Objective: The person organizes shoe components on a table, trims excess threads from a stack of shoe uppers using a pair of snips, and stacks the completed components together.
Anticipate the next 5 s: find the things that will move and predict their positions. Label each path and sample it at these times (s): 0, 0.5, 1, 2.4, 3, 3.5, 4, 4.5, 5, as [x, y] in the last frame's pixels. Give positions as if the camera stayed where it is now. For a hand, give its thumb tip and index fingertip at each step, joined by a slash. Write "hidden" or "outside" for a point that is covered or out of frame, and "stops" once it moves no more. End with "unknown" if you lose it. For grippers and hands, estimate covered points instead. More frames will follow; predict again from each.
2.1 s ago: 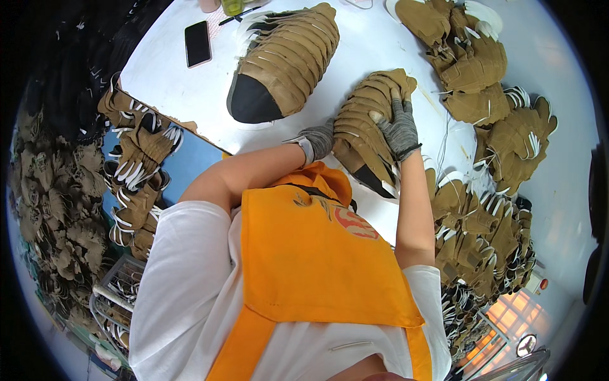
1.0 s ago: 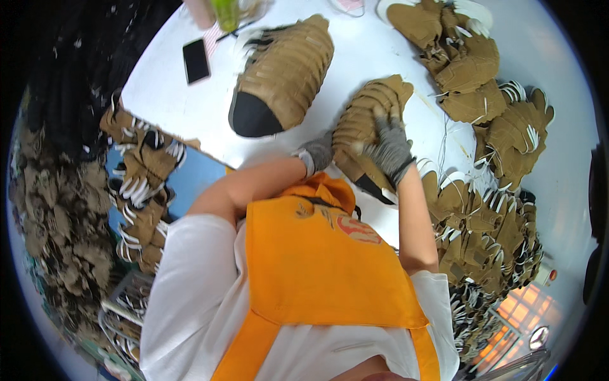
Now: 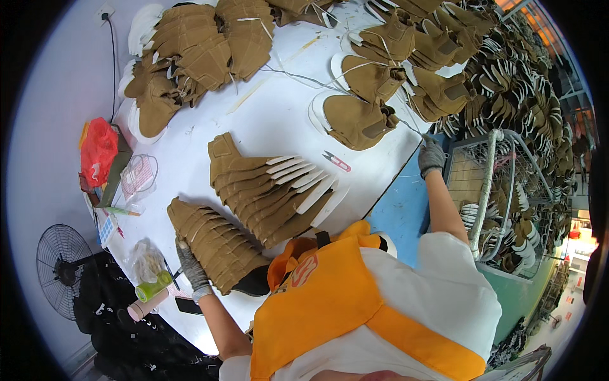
long looped wire needle: [338, 89] [330, 86] [391, 106] hidden [395, 238] [354, 231] [200, 162] [185, 166] [185, 163]
white tying string: [265, 29] [265, 29] [265, 29] [265, 29] [265, 29] [265, 29] [265, 29] [265, 29] [286, 37]
left hand: [180, 244]/[181, 234] [238, 197]/[222, 185] [344, 81]/[315, 48] [434, 222]/[425, 212] [237, 161]/[217, 142] [239, 168]/[220, 159] [237, 170]/[218, 163] [266, 88]/[264, 86] [275, 27]/[278, 29]
right hand: [424, 147]/[423, 139] [401, 114]/[397, 111] [434, 118]/[437, 118] [569, 199]/[560, 200] [442, 275]/[442, 280] [401, 253]/[410, 262] [323, 225]/[319, 218] [331, 240]/[324, 236] [340, 239]/[329, 234]

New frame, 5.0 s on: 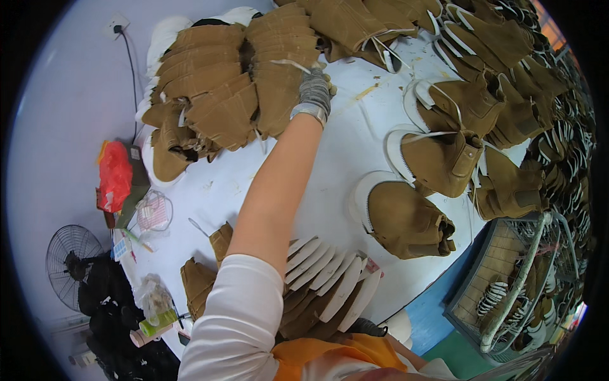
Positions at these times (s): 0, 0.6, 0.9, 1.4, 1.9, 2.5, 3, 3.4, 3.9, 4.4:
long looped wire needle: [198, 227] [210, 211] [219, 205] [231, 199] hidden hidden hidden hidden [219, 201] [223, 198]
white tying string: [333, 88] [136, 211] [246, 245] [259, 246] [264, 249] [264, 249] [258, 251] [267, 246] [263, 247] [266, 240]
left hand: [321, 67]/[324, 71] [82, 241]/[84, 234] [188, 250]/[188, 242] [180, 222]/[185, 218] [197, 232]/[202, 233] [201, 228]/[204, 229] [212, 222]/[197, 205] [214, 209]/[213, 209] [221, 221]/[221, 223] [230, 223]/[230, 222]
right hand: [352, 335]/[342, 327] [349, 319]/[341, 312] [355, 311]/[350, 303] [366, 320]/[361, 314] unknown

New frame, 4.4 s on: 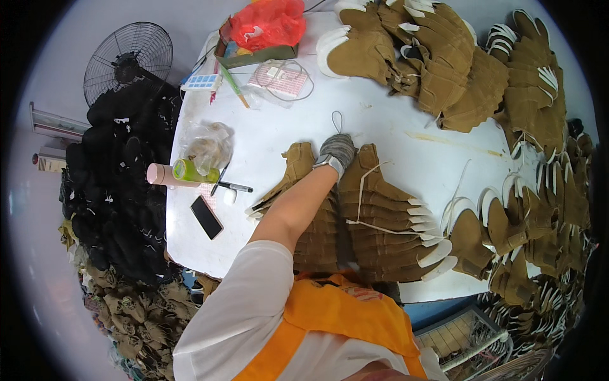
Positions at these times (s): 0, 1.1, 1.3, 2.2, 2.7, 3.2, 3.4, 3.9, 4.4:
long looped wire needle: [338, 122] [332, 122] [330, 128] [389, 340] [398, 334] [406, 323] [405, 312] [381, 277] [385, 287]
white tying string: [363, 181] [305, 147] stops
left hand: [347, 146]/[344, 145] [372, 239]/[389, 205] [386, 270]/[411, 234] [386, 306]/[393, 292] [408, 278]/[400, 288] [384, 258]/[394, 260] [378, 250]/[388, 251] [385, 267]/[391, 253] [378, 181]/[361, 148]
right hand: [374, 293]/[374, 283] [378, 268]/[378, 260] [379, 273]/[381, 271] [387, 372]/[387, 372] outside [420, 366]/[422, 366] [411, 343]/[416, 338] [386, 280]/[398, 270] [371, 269]/[374, 265]

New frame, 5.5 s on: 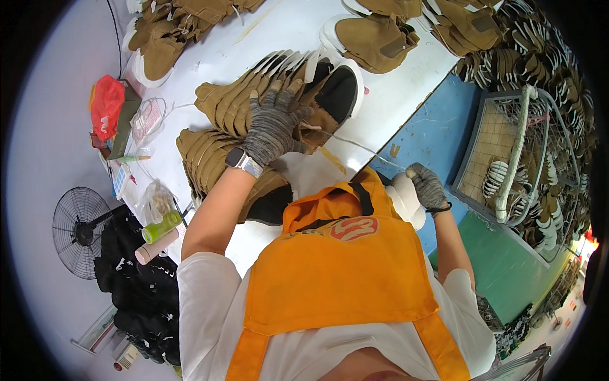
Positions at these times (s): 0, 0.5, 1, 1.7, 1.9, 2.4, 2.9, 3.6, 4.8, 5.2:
long looped wire needle: [383, 158] [401, 167] [421, 172] [504, 126] [446, 125] [448, 160] [404, 204] [344, 89] [295, 73] [386, 104]
white tying string: [328, 132] [335, 137] [372, 146] [416, 101] [363, 101] [365, 99] [333, 136] stops
left hand: [306, 151]/[306, 110] [314, 144]/[309, 108] [334, 147]/[335, 135] [349, 141]/[351, 138] [359, 151]/[370, 155] [348, 191]/[350, 172] [238, 157]/[242, 146] [318, 135]/[328, 126] [319, 151]/[314, 133] [321, 149]/[318, 132]
right hand: [408, 173]/[409, 172] [433, 189]/[432, 186] [448, 194]/[445, 197] [479, 152]/[475, 155] [455, 170]/[452, 170] [440, 202]/[436, 206] [425, 237]/[425, 241] [349, 148]/[349, 134] [329, 133]/[332, 133] [364, 142]/[368, 144]

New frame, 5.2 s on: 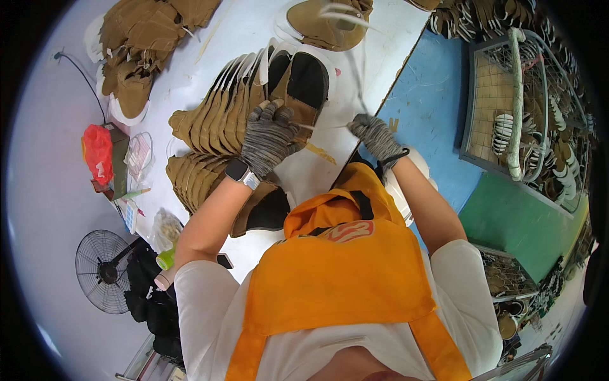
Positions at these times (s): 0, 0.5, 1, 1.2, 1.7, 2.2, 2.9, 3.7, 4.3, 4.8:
stack of brown shoe uppers: [217, 190] [217, 190] [248, 174] [247, 178] stops
long looped wire needle: [358, 81] [324, 177] [315, 195] [321, 190] [337, 175] [189, 147] [194, 147] [194, 149] [186, 151] [355, 170]
white tying string: [306, 127] [306, 127] [306, 127] [306, 127] [306, 127] [306, 127] [179, 128] [183, 126] [183, 124] [181, 108]
left hand: [299, 147]/[293, 130] [190, 155]/[180, 142] [200, 159]/[193, 152] [196, 162]/[185, 159] [195, 172]/[189, 169] [175, 177]/[178, 174] [179, 164]/[174, 161] [187, 169]/[186, 167] [189, 160]/[192, 160] [179, 137]/[181, 134]
right hand: [344, 128]/[350, 128] [404, 195]/[407, 194] [345, 193]/[347, 189] [305, 178]/[297, 174] [342, 184]/[343, 185] [309, 177]/[313, 179] [316, 176]/[320, 179] [305, 170]/[310, 173] [306, 169]/[312, 169] [369, 183]/[374, 183]

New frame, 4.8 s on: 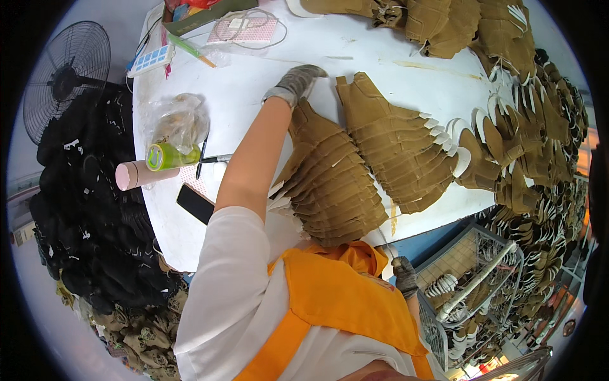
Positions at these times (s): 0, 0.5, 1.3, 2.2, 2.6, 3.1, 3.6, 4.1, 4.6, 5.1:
long looped wire needle: [388, 246] [393, 258] [467, 170] [444, 50] stops
white tying string: [333, 59] [288, 51] [309, 53] [292, 66] [334, 91] [354, 33] [292, 49] [302, 64] [326, 69] [337, 70]
left hand: [316, 78]/[314, 77] [290, 63]/[295, 66] [307, 73]/[309, 80] [297, 86]/[302, 90] [326, 74]/[331, 81] [329, 77]/[330, 82] [331, 81]/[332, 84] [320, 71]/[327, 78] [334, 65]/[338, 72] [332, 77]/[328, 72]
right hand: [394, 263]/[394, 265] [405, 285]/[405, 284] [467, 199]/[459, 214] [369, 95]/[358, 95] [366, 104]/[371, 81] [349, 56]/[343, 58] [314, 58]/[308, 61] [364, 102]/[370, 102] [342, 53]/[334, 59] [338, 79]/[331, 79]

